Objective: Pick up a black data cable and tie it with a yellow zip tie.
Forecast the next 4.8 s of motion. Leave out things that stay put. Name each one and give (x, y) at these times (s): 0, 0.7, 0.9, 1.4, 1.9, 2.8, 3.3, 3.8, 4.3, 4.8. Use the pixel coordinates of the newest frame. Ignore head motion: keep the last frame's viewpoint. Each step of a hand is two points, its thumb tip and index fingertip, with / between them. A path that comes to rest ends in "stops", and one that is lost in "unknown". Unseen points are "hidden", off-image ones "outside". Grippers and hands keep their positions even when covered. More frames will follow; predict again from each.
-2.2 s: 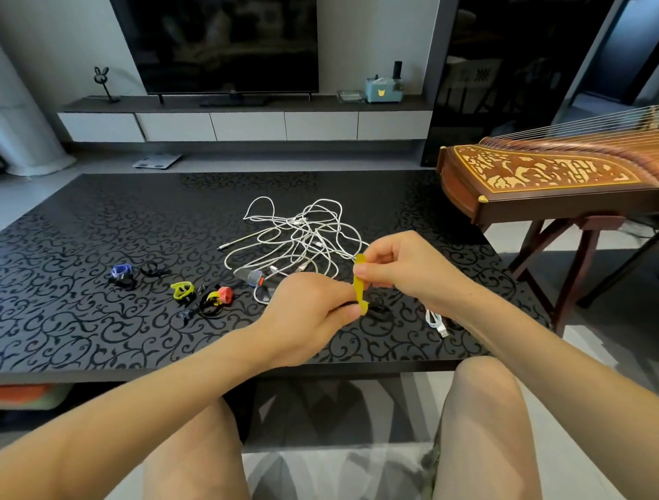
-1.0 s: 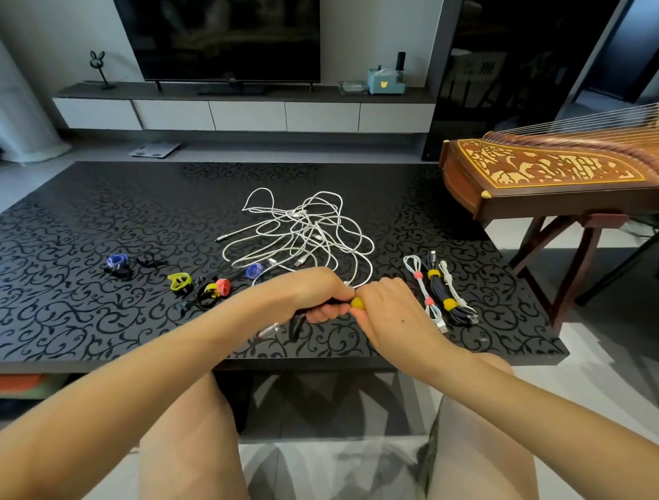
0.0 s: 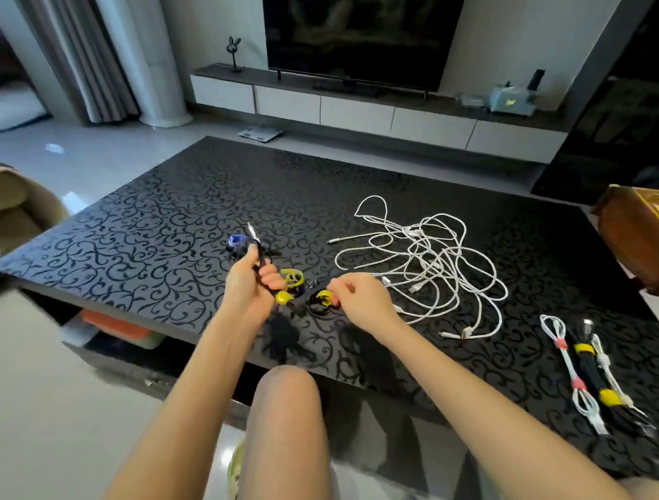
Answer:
black data cable: (264, 270) (276, 296) (291, 272) (305, 281) (345, 294) (476, 320) (503, 341) (501, 339) (492, 334) (533, 342)
yellow zip tie: (282, 298) (275, 316) (284, 314) (307, 316) (334, 319) (463, 364) (475, 387) (456, 382) (450, 373) hidden
yellow zip tie: (291, 277) (295, 244) (317, 248) (383, 263) (450, 293) (518, 321) (525, 336) (502, 292) (530, 333) (555, 323)
left hand: (258, 248)/(264, 262) (292, 268)/(284, 274) (304, 265)/(300, 277) (322, 291)/(312, 294) (369, 282)/(359, 285) (519, 311)/(526, 327) (520, 274)/(544, 347) (514, 292)/(507, 325) (500, 296)/(494, 331) (537, 315)/(552, 332)
right hand: (333, 280)/(339, 302) (287, 253)/(287, 258) (301, 251)/(296, 256) (399, 259)/(396, 263) (460, 291)/(459, 306) (511, 330)/(513, 356) (502, 334)/(518, 353) (511, 342)/(554, 366) (545, 349)/(554, 349) (566, 301)/(556, 293)

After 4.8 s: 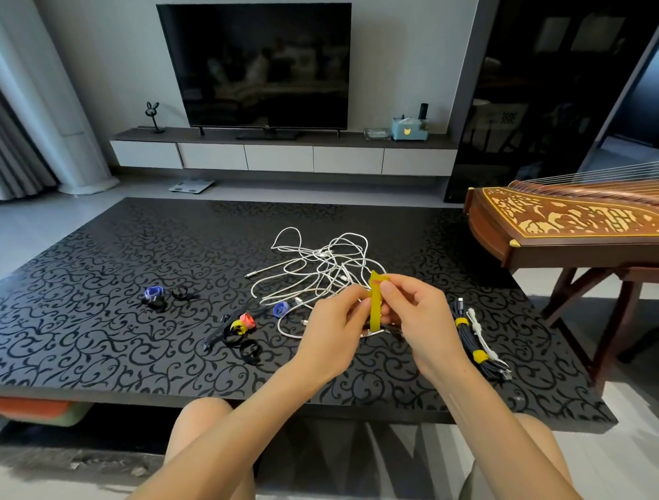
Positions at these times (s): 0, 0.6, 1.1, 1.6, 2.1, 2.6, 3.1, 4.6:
black data cable: (368, 320) (369, 315) (390, 331) (367, 297) (363, 322) (363, 335) (364, 343) (401, 271)
yellow zip tie: hidden hidden hidden hidden (346, 343) (341, 356) (352, 366) hidden
yellow zip tie: (376, 301) (378, 305) (377, 315) (381, 290) (383, 300) (395, 317) (389, 323) (397, 284)
left hand: (367, 298)/(378, 308) (368, 292)/(381, 303) (374, 305)/(382, 315) (371, 303)/(371, 319) (375, 308)/(388, 314) (374, 326)/(374, 333) (377, 333)/(381, 334) (385, 271)/(386, 284)
right hand: (381, 283)/(369, 278) (378, 283)/(367, 279) (377, 296)/(373, 293) (403, 263)/(391, 269) (390, 302)/(392, 305) (404, 312)/(397, 326) (391, 324)/(399, 334) (399, 286)/(393, 292)

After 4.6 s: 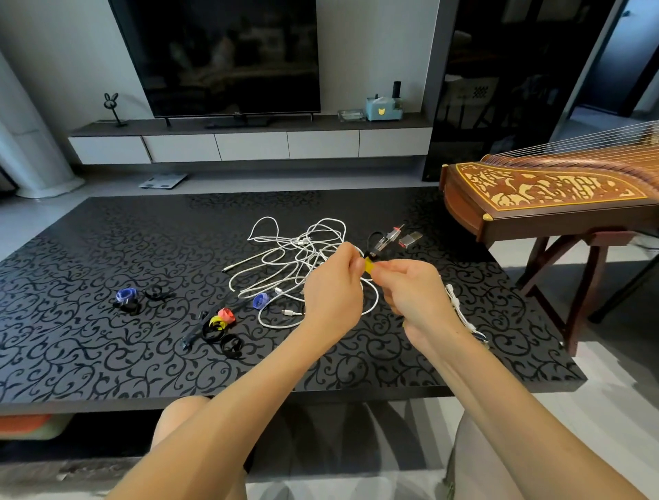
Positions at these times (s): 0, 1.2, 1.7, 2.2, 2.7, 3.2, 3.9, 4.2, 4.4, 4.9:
black data cable: (373, 253) (408, 340) (396, 358) (359, 319) (368, 313) (401, 347) (344, 339) (350, 342) (360, 344) (372, 332)
yellow zip tie: hidden hidden hidden (326, 350) (335, 344) (332, 352) (329, 363) (321, 371) (324, 369) (348, 336)
yellow zip tie: (369, 266) (395, 331) (385, 324) (369, 309) (378, 302) (385, 325) (384, 330) (384, 333) (384, 334) (396, 329)
left hand: (357, 255)/(358, 268) (391, 319)/(392, 334) (380, 333)/(381, 341) (358, 306)/(361, 327) (376, 292)/(367, 319) (386, 329)/(372, 328) (361, 319)/(372, 339) (364, 330)/(364, 342) (369, 330)/(372, 347) (361, 280)/(367, 332)
right hand: (371, 268)/(364, 275) (401, 336)/(395, 333) (380, 293)/(366, 254) (376, 323)/(363, 317) (389, 335)/(375, 325) (375, 302)/(376, 332) (370, 325)/(373, 311) (368, 338)/(365, 330) (370, 348)/(375, 333) (390, 338)/(403, 336)

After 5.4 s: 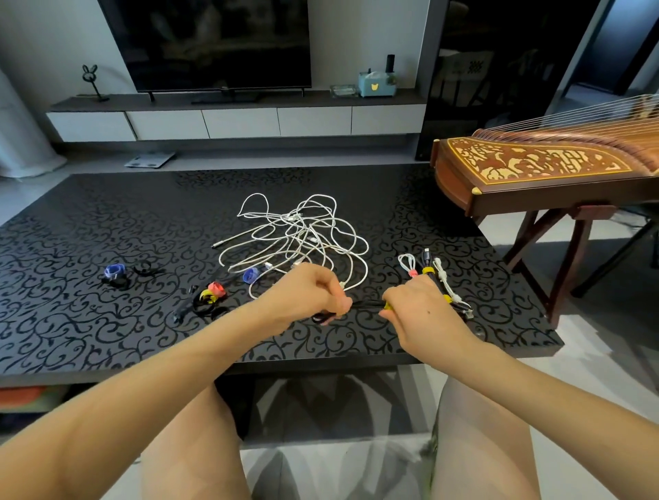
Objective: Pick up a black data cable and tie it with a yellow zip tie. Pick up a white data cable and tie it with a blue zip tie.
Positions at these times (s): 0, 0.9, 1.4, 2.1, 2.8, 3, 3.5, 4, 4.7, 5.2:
black data cable: (366, 304) (381, 293) (420, 272) (418, 282) stops
yellow zip tie: (347, 294) (362, 290) (407, 265) stops
yellow zip tie: (387, 305) (398, 299) (412, 291) (429, 281) stops
thick white data cable: (286, 239) (286, 239) (286, 239) (286, 239) (306, 134) (298, 54) (302, 31) (329, 112) (372, 166) (311, 254)
left hand: (350, 301)/(341, 307) (344, 268)/(363, 297) (277, 292)/(281, 293) (237, 299)/(245, 302) (231, 235)/(239, 232) (236, 170)/(243, 172) (232, 87)/(240, 72) (311, 46)/(300, 36) (261, 185)/(255, 208) (313, 146)/(290, 162)
right hand: (378, 309)/(396, 318) (388, 299)/(407, 304) (422, 273)/(432, 281) (297, 310)/(295, 300) (316, 52)/(304, 47) outside outside (322, 51)/(316, 82) (463, 92)/(461, 79) (290, 168)/(279, 174)

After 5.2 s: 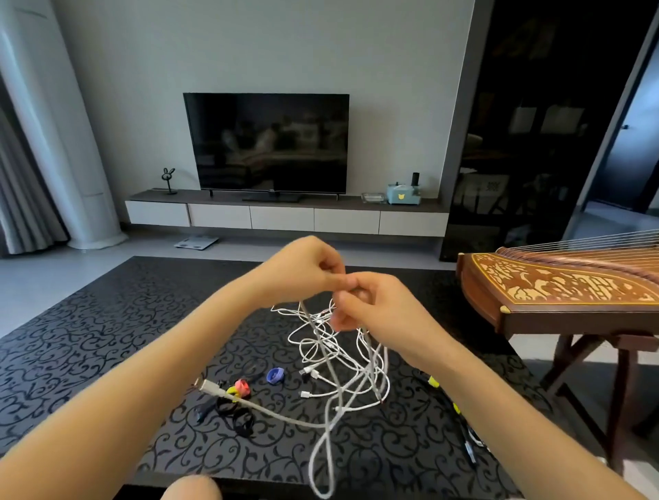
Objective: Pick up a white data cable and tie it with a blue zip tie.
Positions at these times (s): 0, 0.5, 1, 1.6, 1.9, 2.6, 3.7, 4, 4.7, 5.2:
thick white data cable: (345, 371) (375, 324) (339, 324) (279, 339) (299, 311) (326, 338) (313, 347) (321, 357) (323, 354) (299, 301)
left hand: (357, 280)/(337, 293) (355, 385)/(344, 371) (273, 287)/(275, 293) (289, 225)/(291, 251) (319, 215)/(328, 236) (330, 288)/(353, 305) (318, 314)/(292, 330) (332, 358)/(341, 368) (334, 334)/(364, 353) (312, 282)/(317, 292)
right hand: (337, 298)/(326, 301) (380, 253)/(377, 245) (403, 320)/(383, 312) (339, 316)/(323, 319) (282, 335)/(279, 324) (321, 294)/(309, 335) (338, 333)/(333, 351) (325, 307)/(323, 322) (331, 277)/(323, 286) (333, 312)/(308, 313)

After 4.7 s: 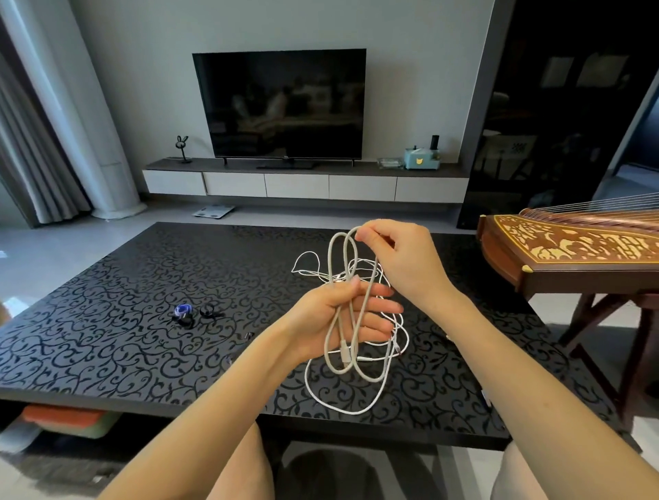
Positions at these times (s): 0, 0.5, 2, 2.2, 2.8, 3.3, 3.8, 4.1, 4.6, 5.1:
thick white data cable: (348, 304) (326, 257) (351, 290) (356, 287) (256, 201) (297, 245) (308, 265) (316, 279) (326, 264) (328, 210)
left hand: (364, 279)/(392, 297) (341, 231)/(347, 239) (370, 271)/(379, 296) (372, 254)/(380, 282) (257, 160)/(271, 166) (305, 198)/(319, 249) (326, 281)/(327, 273) (335, 284)/(337, 280) (339, 248)/(353, 261) (334, 186)/(343, 210)
right hand: (360, 225)/(351, 235) (361, 260)/(336, 263) (363, 213)/(365, 229) (376, 215)/(369, 229) (376, 322)/(369, 341) (336, 216)/(330, 230) (341, 207)/(342, 225) (332, 214)/(340, 223) (350, 205)/(341, 218) (356, 241)/(342, 237)

